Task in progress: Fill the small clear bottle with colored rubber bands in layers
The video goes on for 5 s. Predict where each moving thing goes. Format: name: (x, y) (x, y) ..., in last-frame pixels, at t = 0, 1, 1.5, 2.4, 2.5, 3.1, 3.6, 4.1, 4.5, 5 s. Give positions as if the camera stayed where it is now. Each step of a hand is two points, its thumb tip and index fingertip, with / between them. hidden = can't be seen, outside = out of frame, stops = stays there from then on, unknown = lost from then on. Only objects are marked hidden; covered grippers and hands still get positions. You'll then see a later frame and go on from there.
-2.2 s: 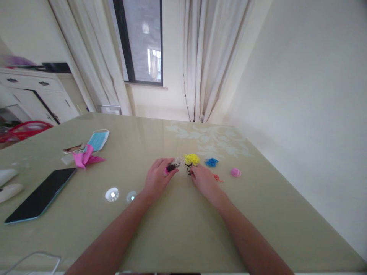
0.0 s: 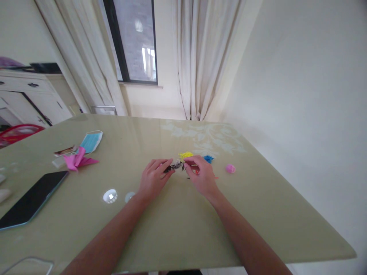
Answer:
small clear bottle: (171, 168) (164, 163) (166, 164) (168, 165) (168, 165) (167, 164) (168, 165) (168, 165) (168, 165) (175, 165)
black rubber bands: (181, 166) (185, 165) (186, 167) (184, 169) (184, 169) (187, 171) (187, 171) (186, 173) (182, 172) (189, 163)
left hand: (172, 169)/(173, 160) (171, 164)/(166, 157) (171, 166)/(168, 158) (172, 166)/(170, 157) (173, 166)/(170, 158) (172, 166)/(170, 158) (172, 166)/(170, 158) (172, 167)/(170, 158) (172, 166)/(171, 157) (170, 169)/(174, 161)
right hand: (186, 165)/(182, 162) (189, 179)/(188, 180) (184, 168)/(187, 168) (179, 170)/(182, 165) (180, 171)/(181, 168) (197, 166)/(190, 167) (196, 165)/(190, 164) (188, 171)/(188, 170) (183, 173)/(178, 172) (190, 161)/(187, 160)

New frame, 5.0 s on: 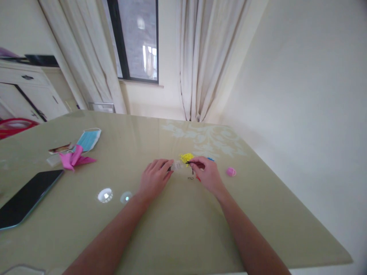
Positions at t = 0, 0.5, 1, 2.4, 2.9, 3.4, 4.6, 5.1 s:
small clear bottle: (175, 167) (178, 170) (177, 170) (177, 171) (175, 168) (184, 171) (204, 161) (198, 165)
black rubber bands: (190, 164) (182, 171) (178, 170) (174, 172) (173, 170) (184, 175) (202, 163) (196, 168)
left hand: (170, 170)/(174, 163) (173, 172)/(180, 166) (173, 172)/(177, 164) (178, 174)/(179, 165) (178, 172)/(177, 162) (183, 176)/(178, 162) (185, 160)/(185, 159) (183, 154)/(184, 153)
right hand: (191, 163)/(187, 162) (183, 167)/(187, 169) (184, 165)/(187, 166) (190, 163)/(189, 164) (189, 165)/(185, 162) (184, 166)/(184, 161) (209, 151)/(209, 151) (201, 155)/(201, 154)

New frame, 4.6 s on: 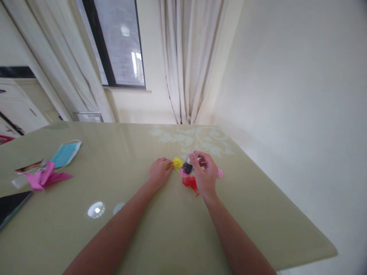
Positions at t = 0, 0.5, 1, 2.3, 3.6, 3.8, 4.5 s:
small clear bottle: (189, 166) (183, 171) (180, 174) (181, 177) (179, 178) (179, 177) (183, 174)
black rubber bands: (188, 168) (181, 174) (179, 177) (181, 181) (178, 182) (178, 181) (182, 177)
left hand: (173, 165)/(174, 164) (171, 160)/(172, 158) (168, 157)/(170, 158) (174, 161)/(180, 165) (178, 161)/(185, 166) (177, 154)/(184, 156) (164, 165)/(166, 168)
right hand: (193, 155)/(194, 154) (185, 159)/(186, 158) (182, 163)/(183, 161) (178, 166)/(182, 165) (175, 168)/(180, 167) (176, 167)/(181, 165) (184, 161)/(186, 160)

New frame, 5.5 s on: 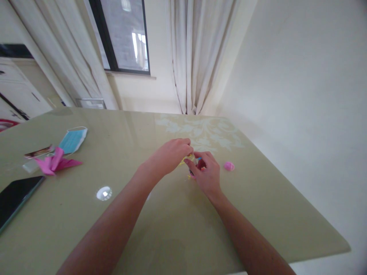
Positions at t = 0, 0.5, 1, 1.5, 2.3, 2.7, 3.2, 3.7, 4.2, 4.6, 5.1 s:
small clear bottle: (192, 169) (191, 168) (191, 167) (192, 166) (197, 157) (199, 156) (192, 159) (193, 161) (202, 159) (192, 166) (202, 158)
black rubber bands: (191, 170) (190, 171) (190, 170) (190, 168) hidden hidden (190, 161) (191, 163) (200, 161) (191, 170) (201, 161)
left hand: (184, 154)/(187, 159) (185, 153)/(189, 159) (188, 150)/(194, 156) (192, 147)/(196, 149) (198, 161)/(195, 161) (195, 159)/(197, 158) (196, 145)/(195, 147) (188, 140)/(191, 142) (186, 178)/(186, 183) (191, 148)/(193, 152) (184, 159)/(188, 152)
right hand: (187, 158)/(190, 156) (187, 158)/(191, 156) (188, 158)/(192, 157) (190, 156)/(192, 153) (197, 152)/(196, 150) (201, 149)/(199, 149) (198, 150)/(198, 149) (197, 152)/(199, 147) (206, 146)/(207, 144) (189, 157)/(191, 153) (203, 148)/(206, 145)

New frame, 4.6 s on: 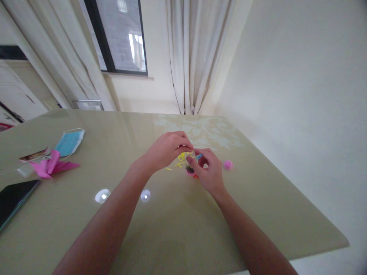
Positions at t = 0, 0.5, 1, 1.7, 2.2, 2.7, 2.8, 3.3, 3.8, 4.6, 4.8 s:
small clear bottle: (192, 166) (201, 158) (198, 161) (193, 160) (192, 162) stops
black rubber bands: (190, 170) (200, 161) (197, 164) hidden hidden hidden hidden hidden (190, 165) stops
left hand: (189, 147)/(192, 152) (184, 159)/(187, 152) (178, 153)/(179, 156) (181, 149)/(184, 154) (187, 155)/(188, 159) (185, 153)/(191, 160) (188, 151)/(192, 157) (190, 146)/(191, 146) (174, 166)/(178, 153) (177, 160)/(178, 164) (175, 154)/(176, 156)
right hand: (188, 157)/(190, 153) (202, 147)/(205, 144) (196, 151)/(198, 148) (188, 156)/(191, 152) (188, 158)/(190, 153) (189, 157)/(191, 153) (189, 157)/(190, 152) (189, 157)/(191, 152) (194, 152)/(196, 149) (194, 152)/(196, 150) (192, 154)/(194, 151)

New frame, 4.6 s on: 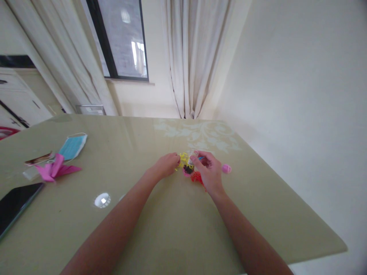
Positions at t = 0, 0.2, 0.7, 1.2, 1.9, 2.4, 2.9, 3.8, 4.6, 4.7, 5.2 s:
yellow rubber bands: (182, 160) (180, 160) (185, 159) (186, 161) (183, 159) (185, 160) (181, 163) (187, 156) (188, 159) stops
left hand: (176, 164)/(178, 167) (174, 158)/(176, 160) (183, 154)/(185, 160) (181, 161)/(187, 164) (167, 168)/(171, 166) (186, 166)/(186, 156) (179, 162)/(181, 163) (185, 153)/(188, 157) (187, 155)/(190, 159) (187, 154)/(188, 158) (182, 157)/(193, 159)
right hand: (192, 156)/(194, 154) (190, 158)/(193, 155) (185, 161)/(188, 158) (185, 163)/(188, 160) (193, 157)/(196, 154) (195, 156)/(197, 154) (193, 157)/(196, 155) (187, 161)/(190, 158) stops

